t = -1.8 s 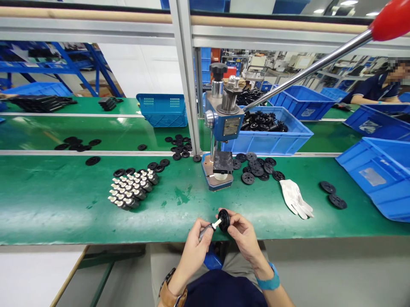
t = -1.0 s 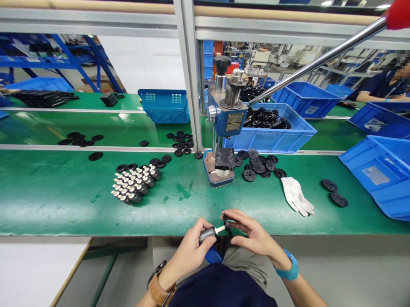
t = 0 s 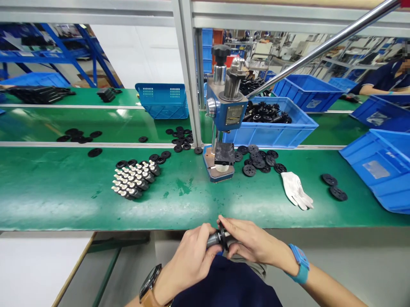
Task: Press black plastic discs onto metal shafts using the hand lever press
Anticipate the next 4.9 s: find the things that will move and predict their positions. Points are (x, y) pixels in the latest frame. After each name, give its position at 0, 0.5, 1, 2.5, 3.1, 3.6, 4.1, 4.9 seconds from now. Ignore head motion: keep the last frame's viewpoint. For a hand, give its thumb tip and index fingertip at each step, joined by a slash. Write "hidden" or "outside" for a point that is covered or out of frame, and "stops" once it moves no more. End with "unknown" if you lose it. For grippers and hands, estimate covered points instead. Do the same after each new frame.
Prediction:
grey metal shaft with white tip: (214, 240) (215, 236) (213, 236) (200, 232) (182, 204) (183, 207) (185, 203) (180, 206)
large black plastic disc: (222, 236) (217, 236) (223, 234) (210, 230) (182, 204) (183, 206) (185, 203) (180, 205)
left hand: (212, 244)/(216, 240) (212, 235)/(215, 232) (220, 241)/(216, 233) (203, 236)/(206, 232) (184, 206)/(187, 206) (184, 210)/(188, 205) (184, 206)/(186, 201) (181, 209)/(184, 205)
right hand: (225, 256)/(219, 218) (219, 255)/(210, 217) (225, 264)/(215, 214) (208, 245)/(203, 215) (193, 187)/(190, 176) unknown

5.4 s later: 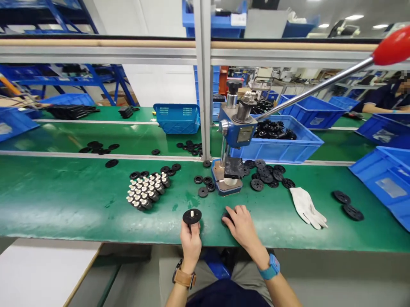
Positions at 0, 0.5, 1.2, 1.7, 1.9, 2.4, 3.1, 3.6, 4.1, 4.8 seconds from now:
grey metal shaft with white tip: (192, 217) (205, 222) (218, 234) hidden hidden hidden hidden hidden hidden (228, 253)
large black plastic disc: (192, 217) (205, 221) (218, 234) (216, 251) (217, 254) (219, 255) (218, 258) (219, 258) (222, 256) (240, 246)
small black plastic disc: (227, 218) (230, 220) (238, 224) (225, 248) (225, 252) (227, 252) (224, 258) (225, 259) (227, 255) (244, 246)
left hand: (194, 220)/(196, 222) (209, 225)/(207, 223) (222, 237)/(224, 230) (215, 250)/(215, 244) (214, 252)/(216, 248) (214, 250)/(219, 246) (213, 251)/(220, 244) (214, 252)/(220, 245) (216, 250)/(225, 248) (233, 247)/(231, 255)
right hand: (225, 218)/(224, 210) (226, 224)/(229, 215) (235, 233)/(236, 212) (225, 261)/(217, 235) (225, 267)/(215, 238) (222, 269)/(222, 235) (221, 270)/(221, 240) (221, 273)/(222, 241) (228, 288)/(227, 230) (251, 227)/(224, 223)

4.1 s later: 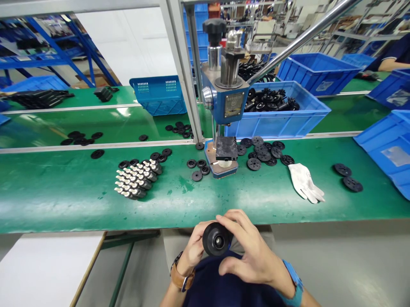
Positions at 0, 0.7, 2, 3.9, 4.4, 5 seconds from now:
large black plastic disc: (215, 239) (233, 230) (222, 244) (221, 243) stops
small black plastic disc: (218, 240) (237, 229) (227, 246) (225, 244) stops
left hand: (209, 235)/(219, 230) (227, 230)/(225, 237) (231, 234)/(226, 226) (227, 238)/(224, 227) unknown
right hand: (217, 276)/(216, 219) (243, 212)/(215, 209) (210, 283)/(213, 221) (211, 259)/(211, 224) (212, 256)/(211, 221) (212, 253)/(211, 220)

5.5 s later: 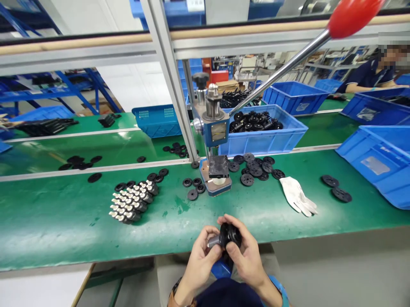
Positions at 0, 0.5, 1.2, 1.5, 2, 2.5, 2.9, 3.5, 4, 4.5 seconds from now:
grey metal shaft with white tip: (215, 242) (207, 160) (214, 154) (215, 155) (215, 154) (215, 156) (216, 156) (209, 205) (220, 214) (258, 161)
large black plastic disc: (226, 236) (211, 166) (217, 162) (217, 162) (218, 161) (219, 163) (220, 163) (209, 205) (218, 212) (265, 165)
small black plastic disc: (233, 236) hidden hidden hidden hidden hidden hidden (209, 205) (220, 213) (268, 165)
press lever with red knob: (295, 62) (295, 62) (282, 70) (287, 113) (284, 131) (277, 144) (283, 144) (274, 77) stops
left hand: (220, 243)/(220, 235) (215, 160)/(212, 162) (220, 157)/(220, 159) (221, 158)/(220, 161) (221, 158)/(221, 159) (221, 157)/(220, 156) (222, 156)/(221, 155) (209, 201)/(215, 194) (213, 202)/(216, 204) (197, 214)/(205, 212)
right hand: (228, 244)/(225, 218) (242, 223)/(238, 209) outside (374, 69)/(344, 97) (343, 137)/(323, 155) (326, 163)/(310, 176) (339, 156)/(315, 165) (236, 209)/(229, 192) (216, 224)/(218, 197) (269, 151)/(263, 158)

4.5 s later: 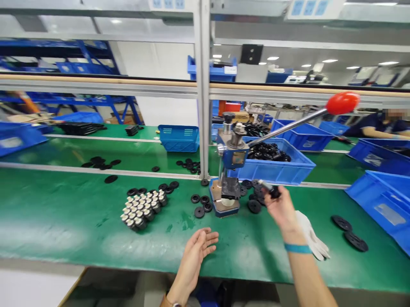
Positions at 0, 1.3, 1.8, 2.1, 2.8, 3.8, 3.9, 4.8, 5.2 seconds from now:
grey metal shaft with white tip: hidden (129, 236) (131, 235) (117, 241) (218, 250) (222, 261) (223, 262) (222, 267) (223, 258)
left hand: (206, 230)/(211, 231) (136, 233)/(136, 236) (132, 237)/(130, 240) (113, 246)/(109, 253) (220, 250)/(219, 249) (226, 267)/(223, 259) (226, 267)/(222, 261) (223, 269)/(221, 266) (226, 255)/(223, 262)

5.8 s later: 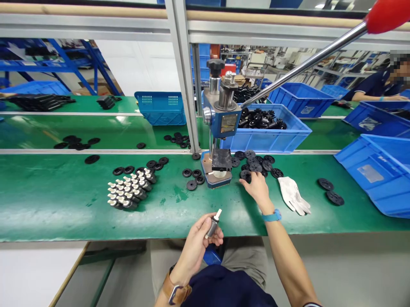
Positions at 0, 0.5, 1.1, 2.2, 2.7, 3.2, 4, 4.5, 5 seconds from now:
grey metal shaft with white tip: (213, 224) (210, 228) (214, 227) (214, 238) (212, 241) (198, 237) (193, 230) hidden hidden
large black plastic disc: (246, 177) (246, 181) (222, 217) (221, 235) (220, 239) (206, 231) (192, 229) (204, 232) (207, 246)
small black plastic disc: (200, 180) (200, 180) (200, 180) (200, 180) (200, 180) (200, 180) (205, 199) (210, 230) (210, 246)
left hand: (212, 216)/(218, 215) (211, 216)/(217, 224) (219, 224)/(215, 232) (210, 243)/(212, 239) (210, 247)/(212, 242) (202, 238)/(199, 236) (192, 233)/(196, 223) (206, 236)/(211, 225) (211, 244)/(219, 238)
right hand: (241, 178)/(246, 174) (242, 184)/(246, 180) (227, 220)/(218, 213) (223, 253)/(214, 220) (221, 258)/(212, 221) (205, 237)/(202, 222) (205, 199)/(205, 195) (212, 245)/(199, 224) (216, 258)/(201, 234)

